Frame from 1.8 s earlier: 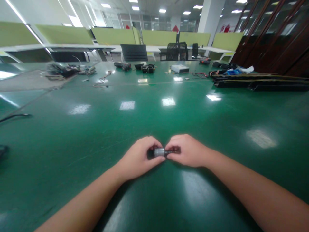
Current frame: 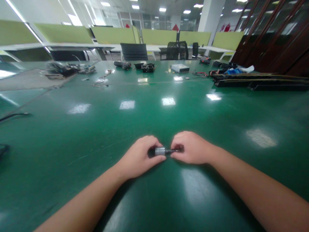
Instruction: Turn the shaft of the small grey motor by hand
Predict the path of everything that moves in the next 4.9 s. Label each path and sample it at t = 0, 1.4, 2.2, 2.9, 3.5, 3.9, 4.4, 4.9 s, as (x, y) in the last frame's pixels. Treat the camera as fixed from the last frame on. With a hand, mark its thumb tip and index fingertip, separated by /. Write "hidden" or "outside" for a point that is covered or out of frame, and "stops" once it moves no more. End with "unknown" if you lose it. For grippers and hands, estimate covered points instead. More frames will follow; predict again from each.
right hand: (173, 156)/(174, 153) (170, 156)/(166, 152) (169, 155)/(167, 153) (170, 155)/(168, 153) (171, 155)/(172, 153) (175, 155)/(175, 153) (184, 153)/(184, 153) (179, 154)/(179, 151)

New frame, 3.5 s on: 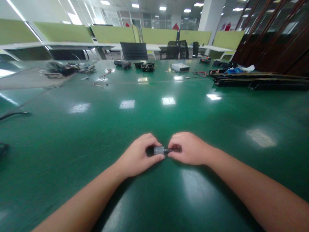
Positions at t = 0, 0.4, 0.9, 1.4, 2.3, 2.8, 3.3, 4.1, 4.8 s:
right hand: (170, 155)/(171, 152) (174, 154)/(174, 153) (183, 153)/(183, 152) (178, 154)/(178, 151) (169, 154)/(166, 153) (167, 154)/(166, 152) (169, 154)/(167, 153) (172, 154)/(170, 153) (178, 154)/(175, 153)

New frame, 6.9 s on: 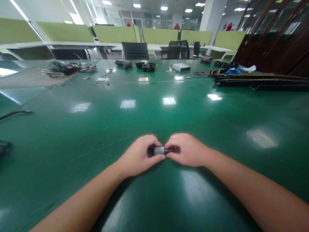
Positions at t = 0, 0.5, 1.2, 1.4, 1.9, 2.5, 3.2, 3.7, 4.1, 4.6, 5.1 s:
right hand: (169, 155)/(167, 153) (169, 155)/(168, 153) (172, 155)/(171, 153) (173, 155)/(172, 153) (178, 154)/(176, 154) (188, 150)/(186, 149) (168, 154)/(164, 152) (168, 154)/(166, 153) (168, 154)/(166, 152) (170, 155)/(169, 154) (179, 153)/(177, 153)

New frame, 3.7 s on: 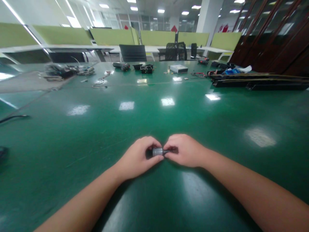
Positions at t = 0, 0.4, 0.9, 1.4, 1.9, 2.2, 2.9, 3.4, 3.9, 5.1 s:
right hand: (167, 155)/(164, 154) (166, 156)/(164, 154) (169, 156)/(167, 155) (177, 154)/(175, 154) (181, 154)/(179, 153) (172, 155)/(170, 153) (166, 156)/(164, 156) (166, 157)/(164, 155) (170, 156)/(167, 155) (176, 157)/(174, 154)

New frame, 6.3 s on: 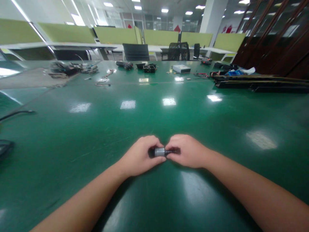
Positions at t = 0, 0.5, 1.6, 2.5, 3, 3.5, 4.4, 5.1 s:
right hand: (169, 156)/(166, 154) (170, 156)/(167, 155) (184, 153)/(181, 153) (170, 155)/(166, 153) (168, 156)/(166, 154) (169, 156)/(167, 154) (176, 156)/(175, 155) (175, 155)/(175, 153)

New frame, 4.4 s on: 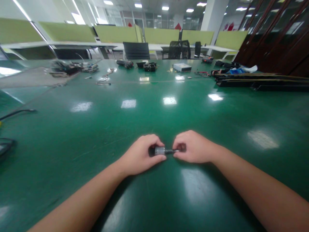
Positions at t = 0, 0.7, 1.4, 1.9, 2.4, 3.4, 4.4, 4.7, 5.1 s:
right hand: (177, 155)/(176, 153) (176, 154)/(176, 152) (169, 154)/(167, 152) (169, 155)/(167, 153) (170, 155)/(168, 153) (177, 155)/(175, 153) (169, 155)/(168, 152) stops

